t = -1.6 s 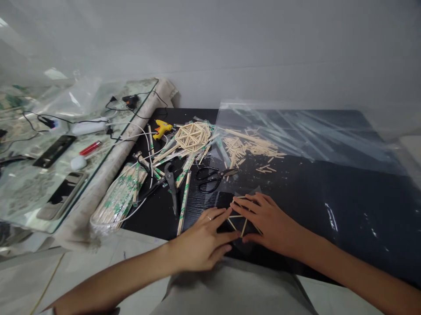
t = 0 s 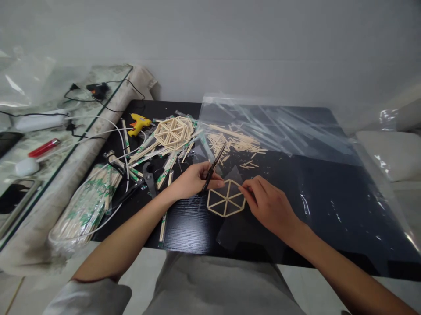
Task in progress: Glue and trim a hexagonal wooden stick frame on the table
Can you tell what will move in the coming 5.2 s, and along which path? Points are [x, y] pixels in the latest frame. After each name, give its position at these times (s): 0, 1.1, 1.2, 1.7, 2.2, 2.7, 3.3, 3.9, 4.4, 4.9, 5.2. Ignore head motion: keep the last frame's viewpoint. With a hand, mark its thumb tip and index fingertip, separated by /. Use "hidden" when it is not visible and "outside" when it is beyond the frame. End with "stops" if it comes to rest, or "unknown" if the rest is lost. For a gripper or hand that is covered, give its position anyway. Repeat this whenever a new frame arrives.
hexagonal wooden stick frame with clear film: [227, 198] [230, 188] [230, 188] [227, 184] [229, 179] [244, 167] [249, 164] [246, 167] stops
black-handled scissors: [211, 170] [200, 168] [201, 168] [195, 164] [184, 160] [189, 155] [209, 164] [212, 169] stops
left hand: [226, 187]/[217, 180] [222, 181]/[205, 176] [222, 182]/[206, 177] [217, 175]/[202, 172] [213, 174]/[194, 169] [209, 159]/[195, 160] [214, 173]/[200, 176] [209, 176]/[200, 179] [208, 178]/[201, 180] [203, 177]/[200, 178] [201, 177]/[199, 178]
right hand: [242, 188]/[244, 191] [239, 174]/[237, 171] [240, 172]/[237, 174] [259, 156]/[262, 172] [232, 180]/[223, 193] [239, 179]/[241, 172] [248, 165]/[247, 163] [245, 169]/[244, 167] [242, 171]/[243, 169] stops

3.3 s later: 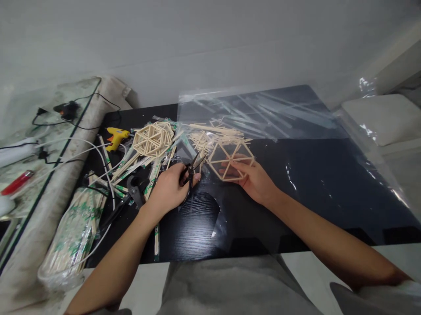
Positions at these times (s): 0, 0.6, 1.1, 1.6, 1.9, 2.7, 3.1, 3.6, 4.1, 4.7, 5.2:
hexagonal wooden stick frame with clear film: [231, 160] [228, 163] [226, 165] [226, 165] [227, 165] [226, 166] [225, 167] [223, 168] [222, 170] [220, 172] [219, 174]
left hand: [198, 176]/[185, 181] [195, 179]/[186, 184] [195, 181]/[188, 184] [190, 181]/[187, 182] stops
right hand: [229, 162]/[229, 159] [226, 167]/[226, 163] [224, 169]/[227, 166] [224, 169]/[226, 167] [224, 170]/[227, 168] [223, 172]/[227, 170] [222, 173]/[226, 171] [221, 174]/[224, 173] [220, 175]/[223, 175] [218, 178]/[221, 177] [216, 180]/[221, 179]

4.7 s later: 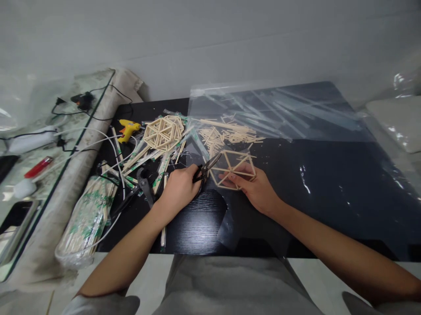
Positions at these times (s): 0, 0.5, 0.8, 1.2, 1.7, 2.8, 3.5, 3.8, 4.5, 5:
hexagonal wooden stick frame with clear film: [232, 170] [230, 172] [230, 171] [231, 172] [238, 164] stops
right hand: [229, 175]/[232, 175] [227, 178]/[232, 177] [227, 177]/[231, 175] [228, 177]/[232, 175] [236, 167]/[235, 168] stops

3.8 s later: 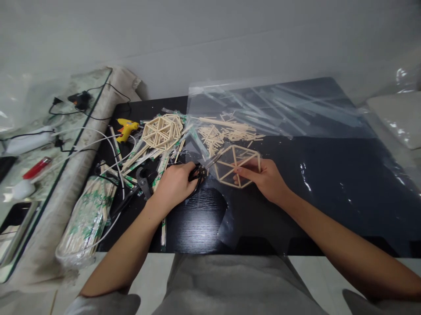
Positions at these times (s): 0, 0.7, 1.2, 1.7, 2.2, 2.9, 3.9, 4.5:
hexagonal wooden stick frame with clear film: [236, 166] [238, 164] [238, 164] [236, 166] [235, 167] [232, 170] [229, 174] [230, 173]
right hand: [233, 169]/[232, 169] [235, 168]/[235, 166] [235, 168]/[235, 166] [232, 169]/[232, 169] [232, 170]/[231, 170] [229, 173]/[228, 172] [227, 177]/[226, 176] [228, 177]/[226, 176]

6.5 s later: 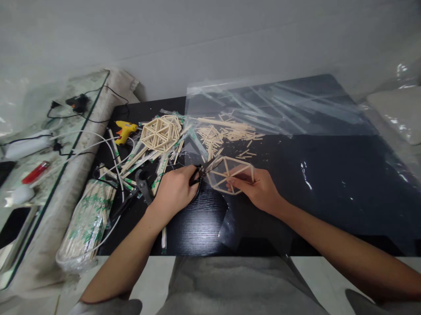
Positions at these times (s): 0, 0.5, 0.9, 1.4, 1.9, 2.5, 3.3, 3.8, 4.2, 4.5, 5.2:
hexagonal wooden stick frame with clear film: [229, 176] [230, 174] [229, 173] [227, 178] [231, 177] [238, 166] [237, 168] [238, 168] [235, 170] [235, 170] [231, 175]
right hand: [226, 180]/[226, 180] [228, 179]/[227, 176] [227, 178]/[226, 176] [225, 181]/[224, 181] [228, 180]/[226, 177] [235, 166]/[239, 162] [233, 168]/[236, 165] [234, 168]/[236, 165] [232, 171]/[234, 169] [231, 171]/[233, 169] [228, 175]/[230, 173]

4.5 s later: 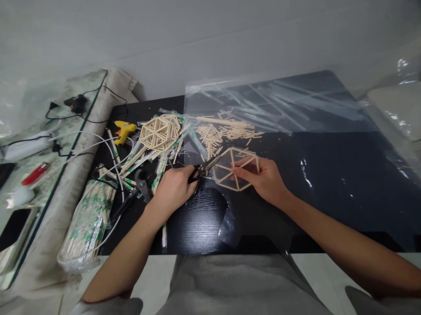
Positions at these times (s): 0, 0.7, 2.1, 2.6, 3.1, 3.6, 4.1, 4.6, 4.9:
hexagonal wooden stick frame with clear film: [234, 169] [230, 174] [228, 179] [234, 175] [239, 171] [238, 171] [237, 172] [236, 173] [233, 177]
right hand: [230, 170]/[233, 168] [228, 174]/[229, 171] [224, 182]/[226, 178] [229, 178]/[229, 171] [231, 173]/[236, 171] [231, 173]/[236, 169] [230, 172]/[235, 172] [229, 174]/[234, 175] [226, 177]/[230, 177]

